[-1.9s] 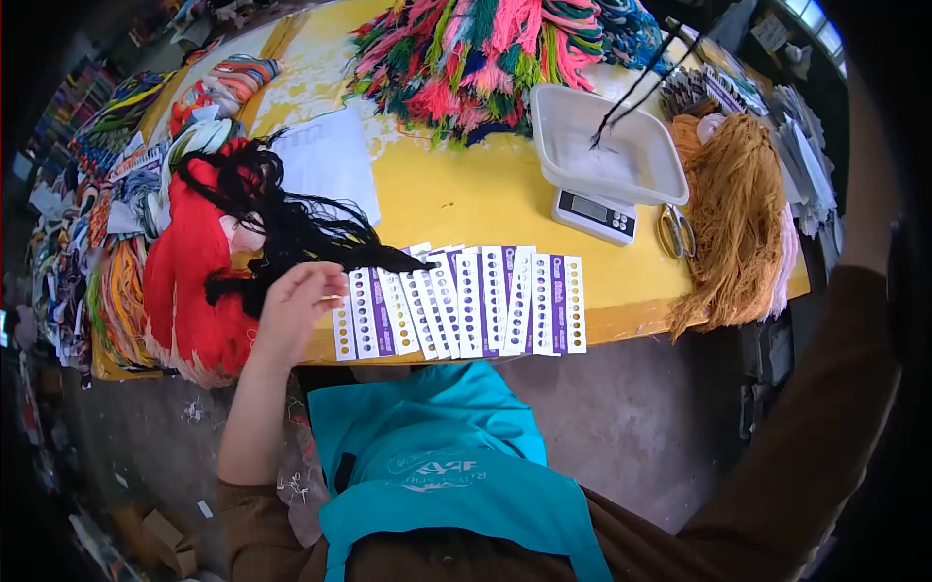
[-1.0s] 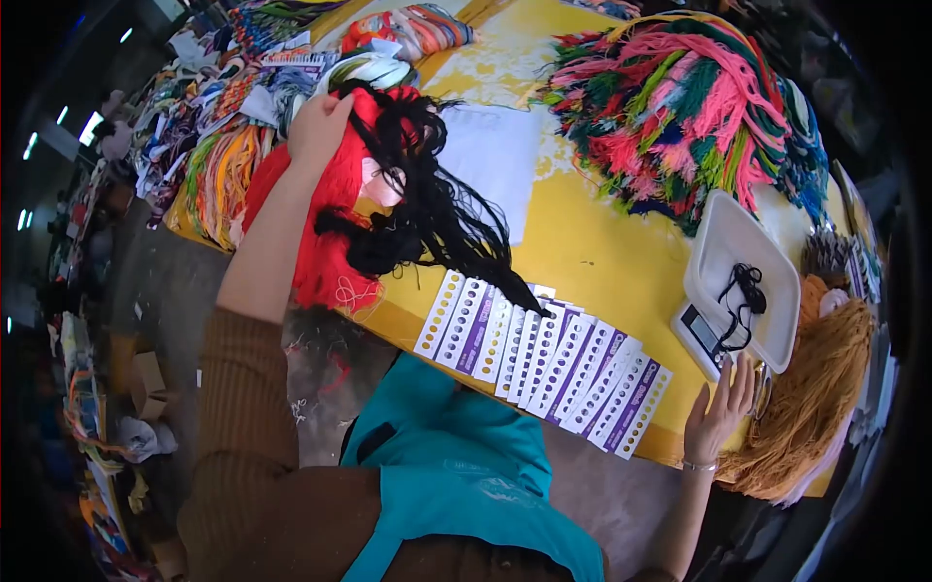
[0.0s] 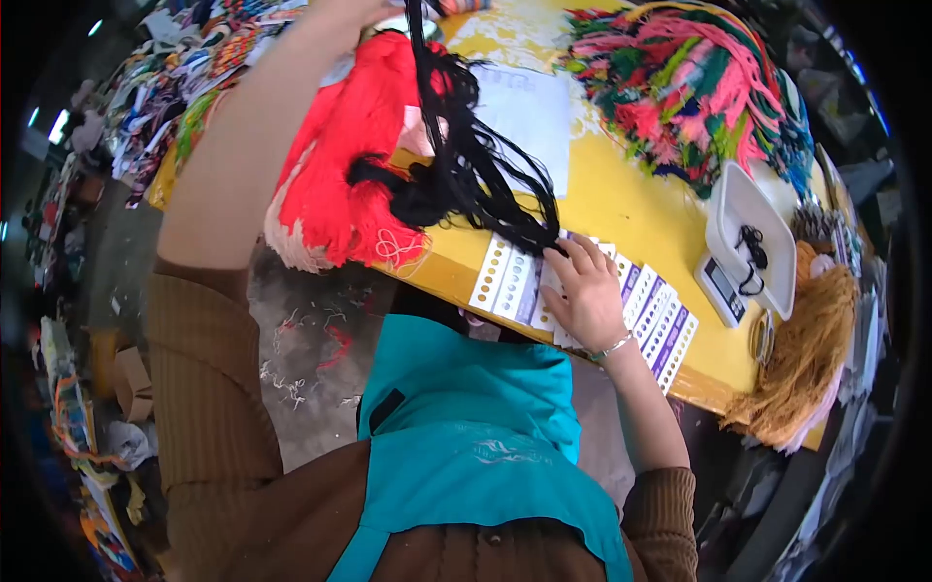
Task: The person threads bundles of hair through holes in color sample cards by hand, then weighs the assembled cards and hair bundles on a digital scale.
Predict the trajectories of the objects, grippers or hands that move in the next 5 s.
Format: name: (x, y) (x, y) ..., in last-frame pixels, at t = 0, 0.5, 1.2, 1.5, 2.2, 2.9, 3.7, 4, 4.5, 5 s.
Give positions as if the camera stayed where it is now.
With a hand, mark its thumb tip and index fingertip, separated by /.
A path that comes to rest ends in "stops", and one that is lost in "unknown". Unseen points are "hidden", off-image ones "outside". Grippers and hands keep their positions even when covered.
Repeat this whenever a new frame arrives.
thick black thread hank: (411, 195) (411, 195) (411, 195) (418, 186) (252, 121) (352, 166) (364, 169) (358, 175) (327, 240) (367, 296)
long loose black thread bundle: (463, 145) (509, 143) (509, 143) (509, 143) (509, 143) (512, 135) (500, 142) stops
left hand: outside (522, 250)/(523, 241) (519, 275)/(542, 257) (432, 208)/(425, 165) (176, 93)/(184, 52) (498, 161)/(502, 133) (395, 164)/(390, 151) (397, 179)/(395, 169) (291, 244)/(301, 242) (342, 358)/(346, 330)
right hand: (551, 290)/(553, 253) (562, 269)/(576, 232) (587, 246)/(591, 233) (505, 243)/(503, 232) (525, 214)/(527, 198) (561, 156)/(557, 132) (542, 161)/(544, 142) (480, 226)/(479, 207) (372, 274)/(359, 240) (378, 298)/(380, 261)

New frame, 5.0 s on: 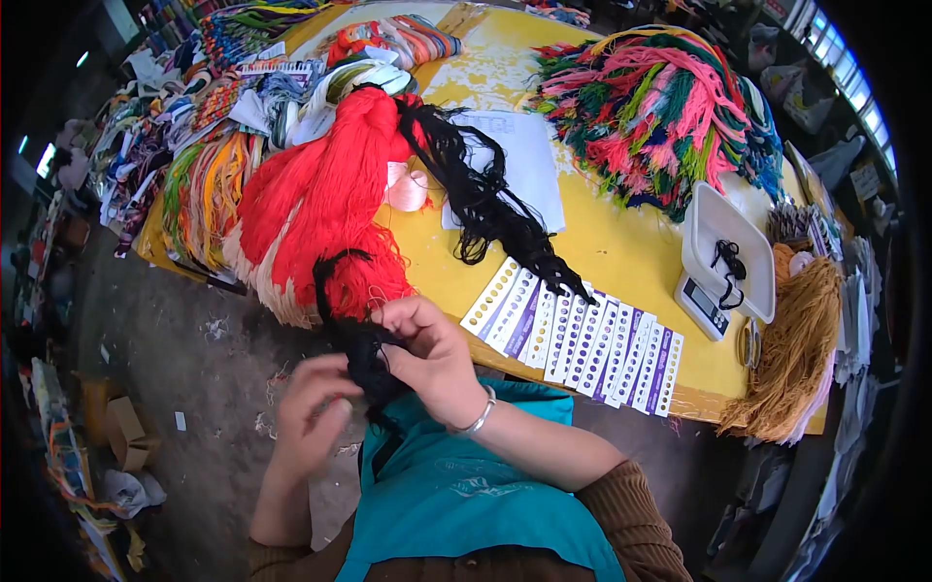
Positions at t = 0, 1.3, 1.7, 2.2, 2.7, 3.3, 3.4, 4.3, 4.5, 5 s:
thick black thread hank: (367, 354) (340, 345) (175, 375) (256, 348) (281, 303) (332, 295) (344, 331) (384, 309) (376, 310) (374, 275)
left hand: (347, 413)/(349, 387) (264, 373)/(269, 349) (63, 389)/(39, 384) (172, 366)/(164, 325) (205, 287)/(210, 247) (203, 242)/(216, 177) (239, 219)/(247, 178) (257, 268)/(277, 290) (236, 240)/(249, 233) (342, 294)/(352, 292)
right hand: (378, 356)/(378, 322) (419, 341)/(419, 323) (408, 403)/(399, 376) (280, 397)/(275, 382) (330, 361)/(315, 309) (350, 301)/(334, 312) (351, 307)/(333, 317) (407, 285)/(393, 287) (397, 288)/(380, 289) (397, 281)/(386, 293)

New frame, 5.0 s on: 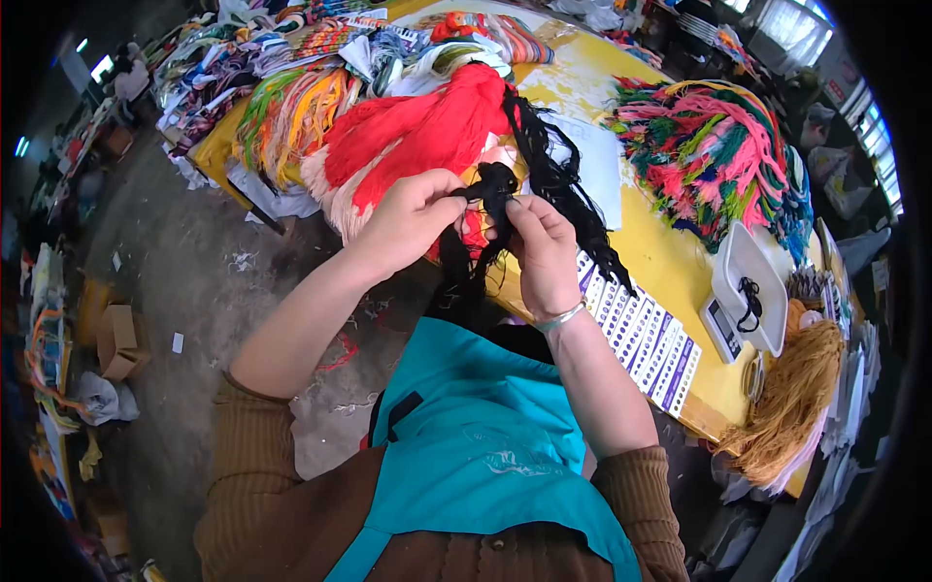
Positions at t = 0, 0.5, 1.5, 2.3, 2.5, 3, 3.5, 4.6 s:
thick black thread hank: (491, 196) (486, 198) (323, 173) (311, 210) (284, 185) (272, 216) (366, 211) (456, 259)
left hand: (463, 201)/(469, 204) (463, 205)/(466, 210) (319, 145)/(327, 164) (267, 194)/(269, 217) (185, 159)/(197, 174) (263, 197)/(267, 223) (366, 280)/(386, 302) (461, 244)/(488, 241)
right hand: (513, 204)/(499, 212) (511, 205)/(506, 216) (410, 233)/(415, 193) (412, 246)/(396, 239) (455, 231)/(444, 229) (295, 267)/(292, 253) (379, 221)/(380, 216) (476, 263)/(474, 261)

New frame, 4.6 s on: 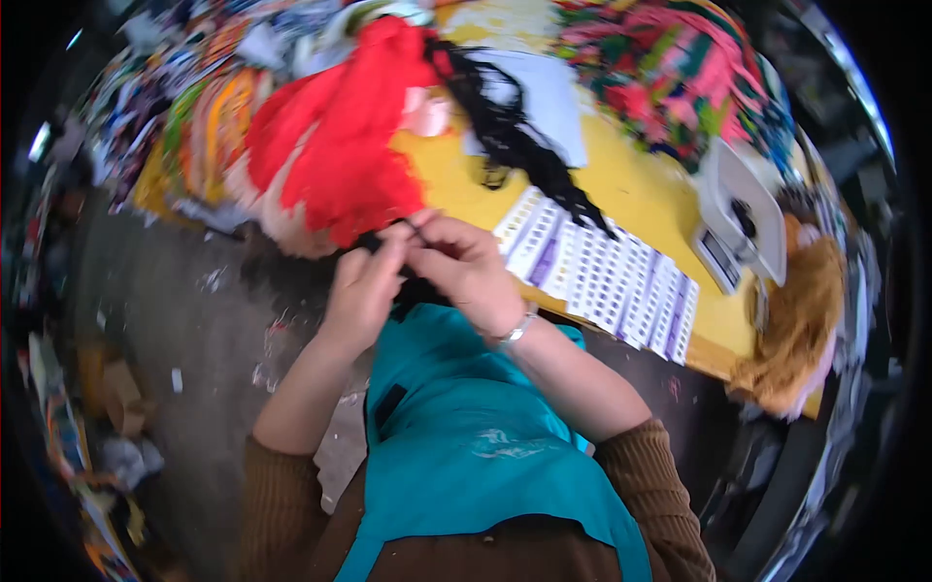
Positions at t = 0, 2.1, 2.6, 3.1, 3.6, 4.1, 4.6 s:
thin bunch of black strands: (743, 221) (743, 221) (743, 221) (743, 221) (758, 224) (768, 230) (760, 228)
thick black thread hank: (386, 255) hidden hidden (279, 393) (314, 327) (327, 304) (335, 299)

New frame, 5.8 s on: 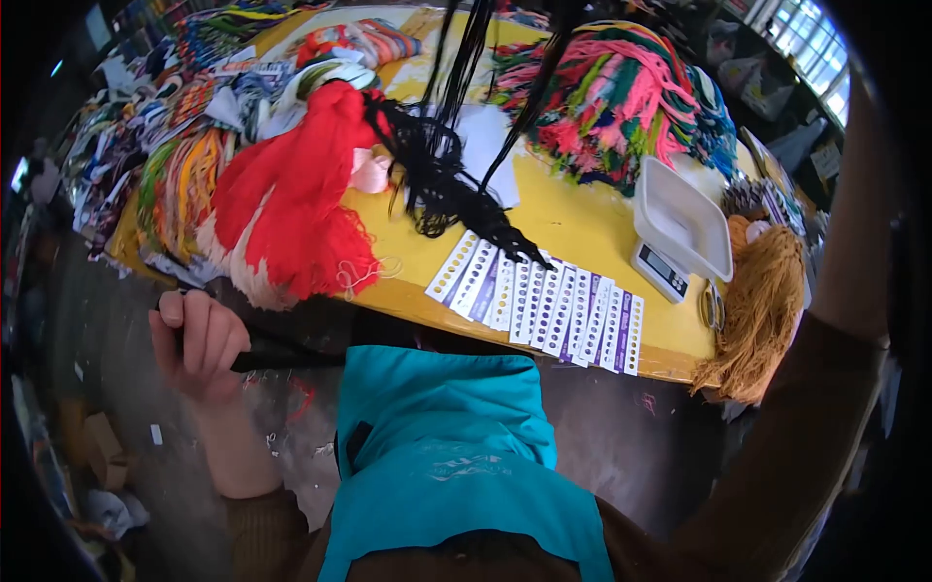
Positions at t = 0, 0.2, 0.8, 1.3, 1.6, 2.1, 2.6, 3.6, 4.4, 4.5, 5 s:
thin bunch of black strands: (434, 226) (285, 238) (387, 283) (402, 283) (403, 283) (406, 280) (405, 281) (632, 428) (730, 328) (699, 284) (610, 281)
thick black thread hank: (243, 343) (216, 340) (329, 304) (336, 299) (337, 298) (334, 304) (336, 300) (222, 365) (399, 288) (458, 271) (546, 276)

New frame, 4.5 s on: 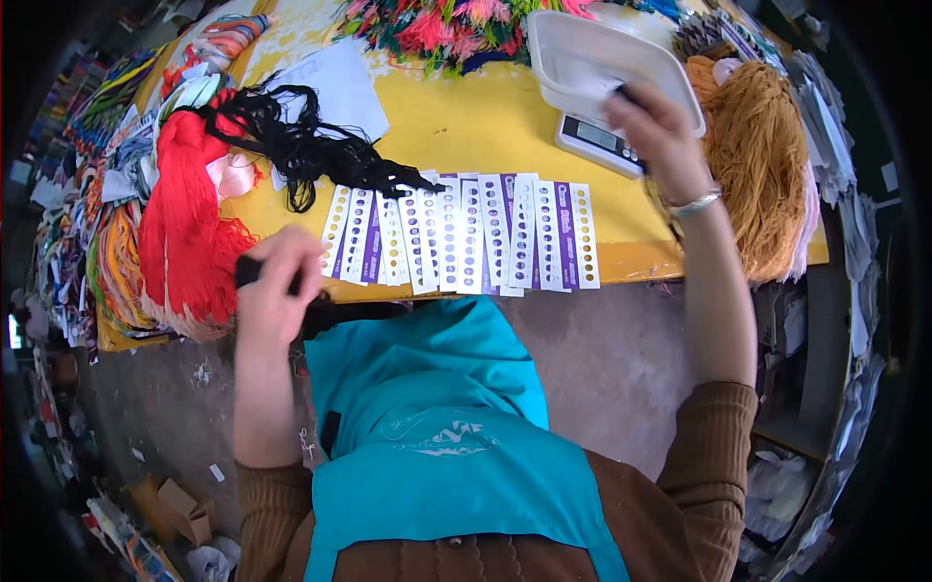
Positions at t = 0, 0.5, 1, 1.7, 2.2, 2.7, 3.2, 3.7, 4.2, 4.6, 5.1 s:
thin bunch of black strands: (641, 153) (497, 189) (514, 182) (561, 219) (564, 218) (437, 186) (477, 185) (471, 187) (376, 178) (421, 196) (430, 198)
thick black thread hank: (259, 274) (406, 212) (402, 194) (408, 194) (414, 182) (373, 185) (399, 177) (430, 190) (293, 245) (341, 208) (371, 218)
left hand: (297, 244)/(322, 255) (476, 197)/(482, 179) (461, 175)/(469, 191) (461, 198)/(469, 196) (467, 189)/(476, 187) (419, 186)/(418, 196) (458, 181)/(462, 193) (474, 202)/(479, 197) (231, 171)/(225, 188) (391, 209)/(384, 192) (420, 215)/(419, 194)
right hand: (615, 111)/(606, 107) (486, 207)/(483, 212) (488, 185)/(486, 179) (484, 190)/(484, 186) (483, 183)/(486, 183) (479, 194)/(482, 188) (473, 189)/(481, 181) (474, 186)/(474, 170) (466, 180)/(478, 177) (478, 198)/(475, 183) (478, 199)/(480, 190)

